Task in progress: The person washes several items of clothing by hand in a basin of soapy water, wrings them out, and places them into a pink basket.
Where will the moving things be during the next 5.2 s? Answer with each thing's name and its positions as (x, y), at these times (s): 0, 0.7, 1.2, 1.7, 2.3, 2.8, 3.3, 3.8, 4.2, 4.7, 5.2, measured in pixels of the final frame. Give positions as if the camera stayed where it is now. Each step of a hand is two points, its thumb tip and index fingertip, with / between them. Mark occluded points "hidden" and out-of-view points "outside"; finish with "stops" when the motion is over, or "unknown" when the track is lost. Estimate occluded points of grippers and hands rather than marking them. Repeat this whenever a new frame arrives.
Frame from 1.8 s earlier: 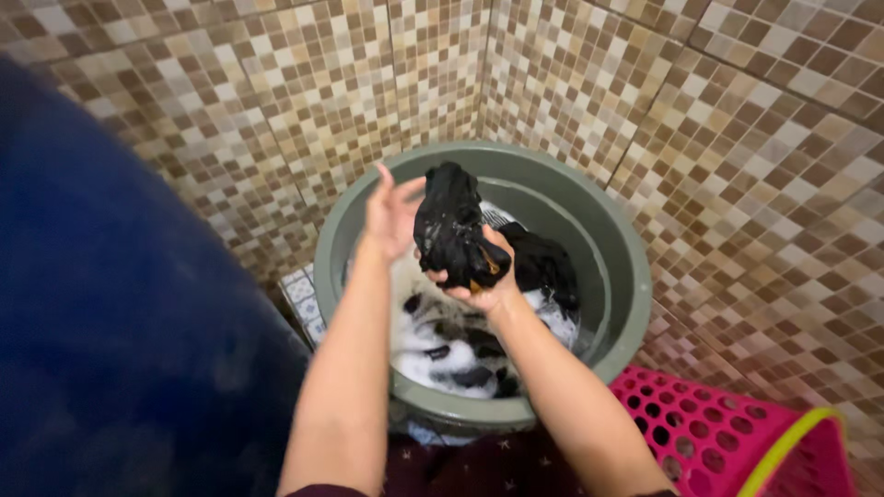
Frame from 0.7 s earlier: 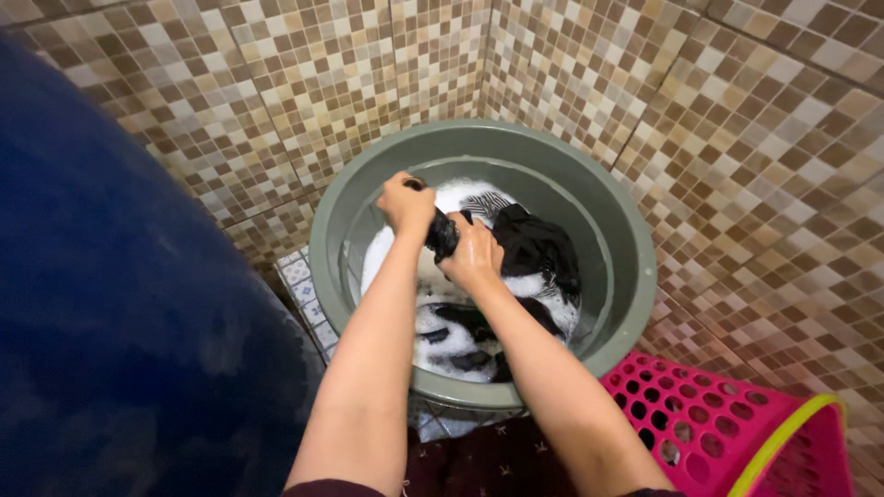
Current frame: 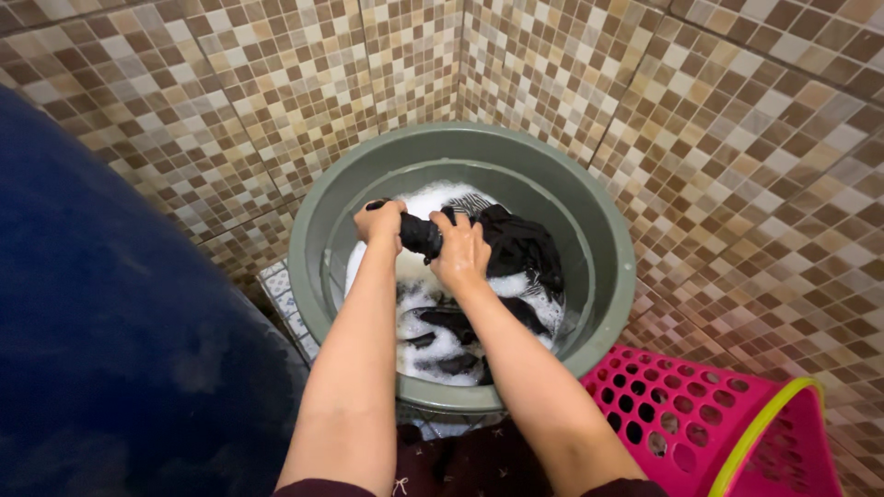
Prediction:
black garment with orange mark: (418, 233) (548, 211) (829, 477) (736, 464) (699, 454) hidden hidden hidden hidden hidden hidden
small black garment: hidden hidden hidden hidden hidden hidden hidden (414, 233) (441, 189) (411, 251) (419, 276)
left hand: (402, 206)/(389, 201) (508, 142)/(520, 145) (774, 419)/(768, 391) (710, 427)/(742, 398) (694, 356)/(698, 344) (454, 240)/(457, 236) (359, 264)/(364, 254) (423, 284)/(384, 238) (409, 241)/(412, 237) (389, 248)/(376, 233) (395, 278)/(377, 257)
right hand: (438, 259)/(432, 216) (543, 239)/(566, 215) (812, 496)/(834, 486) (728, 454)/(740, 435) (779, 407)/(771, 400) (540, 262)/(533, 258) (388, 285)/(385, 265) (401, 204)/(397, 200) (466, 132)/(468, 120) (406, 218)/(410, 220) (396, 265)/(398, 268)

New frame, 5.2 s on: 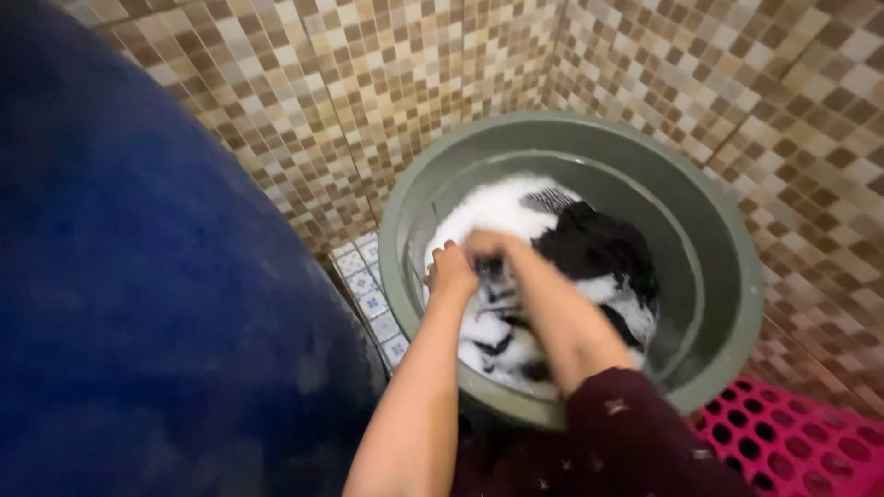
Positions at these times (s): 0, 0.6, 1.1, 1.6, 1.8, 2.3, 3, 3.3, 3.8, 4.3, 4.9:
small black garment: (489, 273) (485, 263) (469, 249) (530, 209) (518, 230) (517, 220) (511, 250) (503, 239) (512, 243) (538, 220) outside
left hand: (469, 274)/(451, 251) (469, 259)/(452, 245) (486, 280)/(449, 248) (517, 220)/(517, 203) (519, 198)/(527, 177) (535, 196)/(516, 185) (519, 194)/(505, 193) (499, 200)/(492, 197) (490, 218)/(487, 214) (522, 196)/(506, 195) (814, 368)/(819, 350)
right hand: (464, 258)/(464, 261) (460, 233)/(457, 223) (466, 232)/(457, 229) (623, 177)/(605, 184) (524, 231)/(499, 242) (510, 267)/(494, 239) (513, 279)/(494, 260) (488, 268)/(496, 254) (534, 245)/(523, 235) (567, 241)/(565, 215) outside

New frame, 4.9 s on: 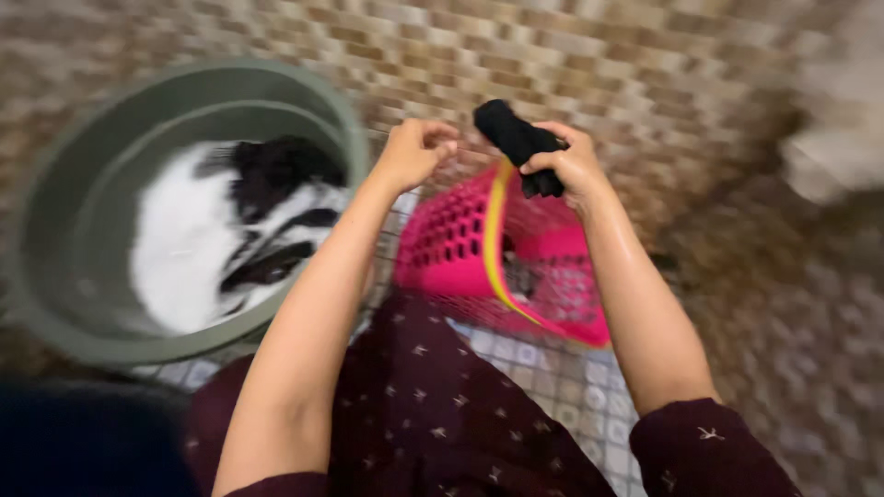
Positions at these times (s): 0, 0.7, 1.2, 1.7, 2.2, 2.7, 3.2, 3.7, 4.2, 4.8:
small black garment: (522, 144) (527, 258) hidden hidden hidden hidden hidden hidden hidden hidden
large black garment: (280, 173) (280, 173) (280, 173) (280, 173) (280, 173) (280, 173) (251, 208) (219, 233) (211, 229) (196, 174)
left hand: (454, 148)/(455, 134) (512, 214)/(515, 199) (469, 182)/(472, 175) (234, 193)/(234, 190) (159, 232)/(162, 228) (163, 237)/(166, 231) (269, 243)/(249, 220) (87, 204)/(44, 190) (145, 210)/(106, 207) (211, 202)/(185, 173)
right hand: (531, 169)/(528, 133) (535, 240)/(531, 232) (522, 179)/(521, 176) (295, 198)/(282, 195) (232, 273)/(190, 258) (272, 307)/(270, 300) (153, 144)/(175, 156) (288, 149)/(282, 145) (275, 205)/(265, 195) (234, 113)/(203, 86)

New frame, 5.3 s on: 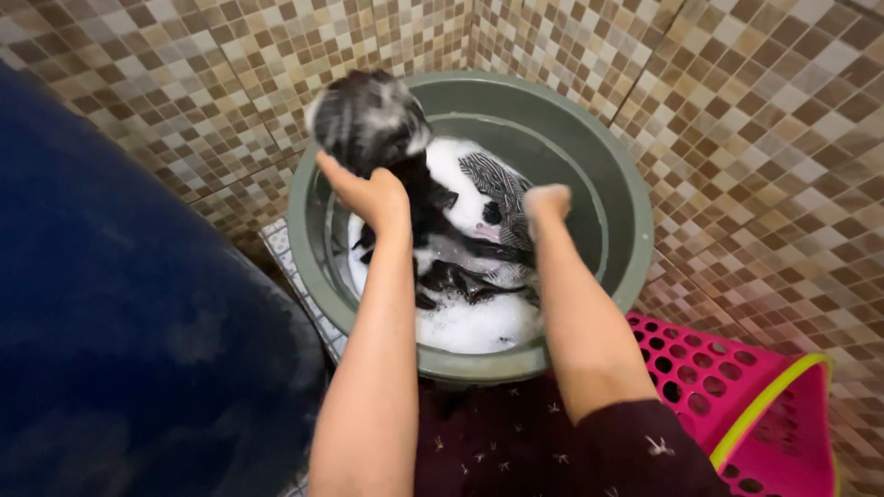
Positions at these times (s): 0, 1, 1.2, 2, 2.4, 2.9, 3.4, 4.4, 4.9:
large black garment: (387, 152) (397, 239) (439, 291) stops
black and white striped garment: (495, 186) (505, 214) (500, 213) (470, 188) (471, 198) (429, 201) (455, 217) (456, 223) (447, 217)
left hand: (371, 172)/(319, 151) (451, 217)/(444, 171) (471, 212)/(469, 179) (397, 130)/(408, 143) (465, 215)/(421, 138) (348, 142)/(330, 120) (432, 193)/(420, 177) (423, 196)/(395, 169) (438, 195)/(419, 185)
right hand: (539, 189)/(556, 185) (507, 170)/(506, 173) (532, 175)/(515, 173) (515, 168)/(514, 147) (492, 167)/(489, 137) (503, 208)/(504, 201) (478, 177)/(461, 129) (489, 178)/(497, 172) (474, 186)/(472, 163)

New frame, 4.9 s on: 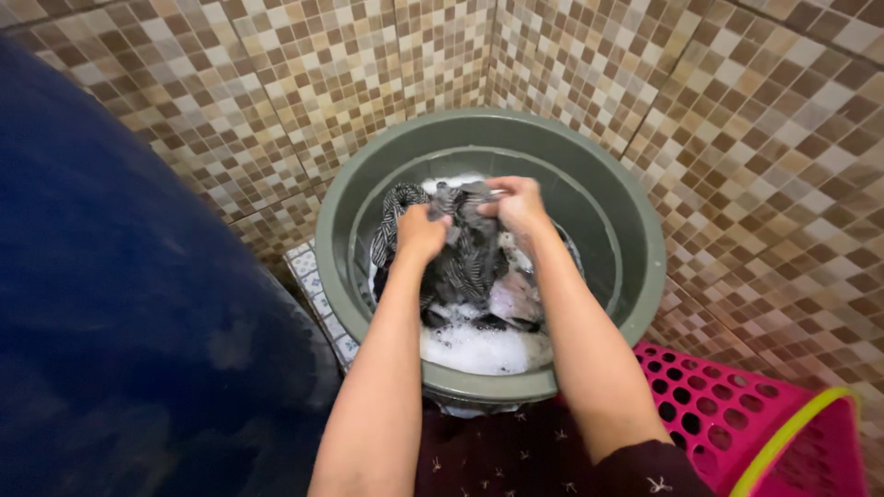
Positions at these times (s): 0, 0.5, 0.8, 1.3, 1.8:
black and white striped garment: (459, 237) (425, 226) (437, 218) (468, 219) (479, 198)
left hand: (450, 216)/(432, 207) (388, 163)/(403, 160) (383, 172)/(396, 174) (424, 237)/(431, 212) (410, 166)/(424, 142)
right hand: (485, 208)/(483, 187) (475, 264)/(451, 222) (504, 213)/(482, 193) (521, 157)/(503, 150) (549, 177)/(540, 155)

